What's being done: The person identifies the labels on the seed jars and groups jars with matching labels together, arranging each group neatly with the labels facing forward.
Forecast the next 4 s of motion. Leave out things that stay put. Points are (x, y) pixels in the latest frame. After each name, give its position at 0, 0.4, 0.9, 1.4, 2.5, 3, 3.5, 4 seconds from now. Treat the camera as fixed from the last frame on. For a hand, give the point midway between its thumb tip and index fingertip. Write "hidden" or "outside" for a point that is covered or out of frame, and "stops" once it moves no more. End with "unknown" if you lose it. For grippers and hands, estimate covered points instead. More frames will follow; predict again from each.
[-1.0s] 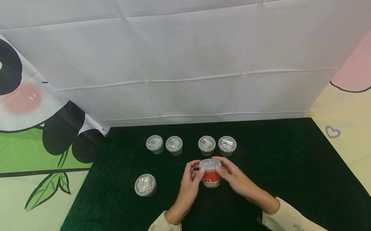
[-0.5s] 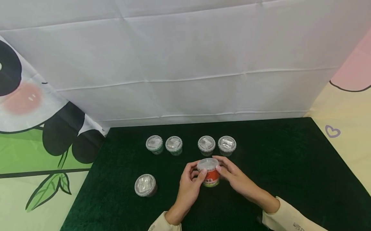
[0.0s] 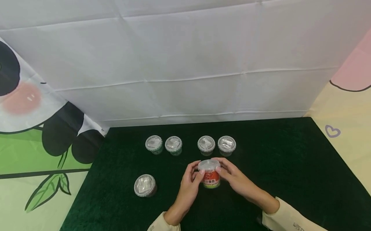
red-labeled seed jar with clear lid: (210, 173) (210, 174) (208, 176) (199, 176) (175, 180) (170, 180) (169, 182) (167, 183)
left hand: (197, 164) (199, 167) (198, 167) (190, 170) (168, 178) (162, 178) (162, 182) (161, 184)
right hand: (209, 162) (208, 162) (205, 163) (197, 168) (174, 177) (167, 177) (167, 179) (165, 181)

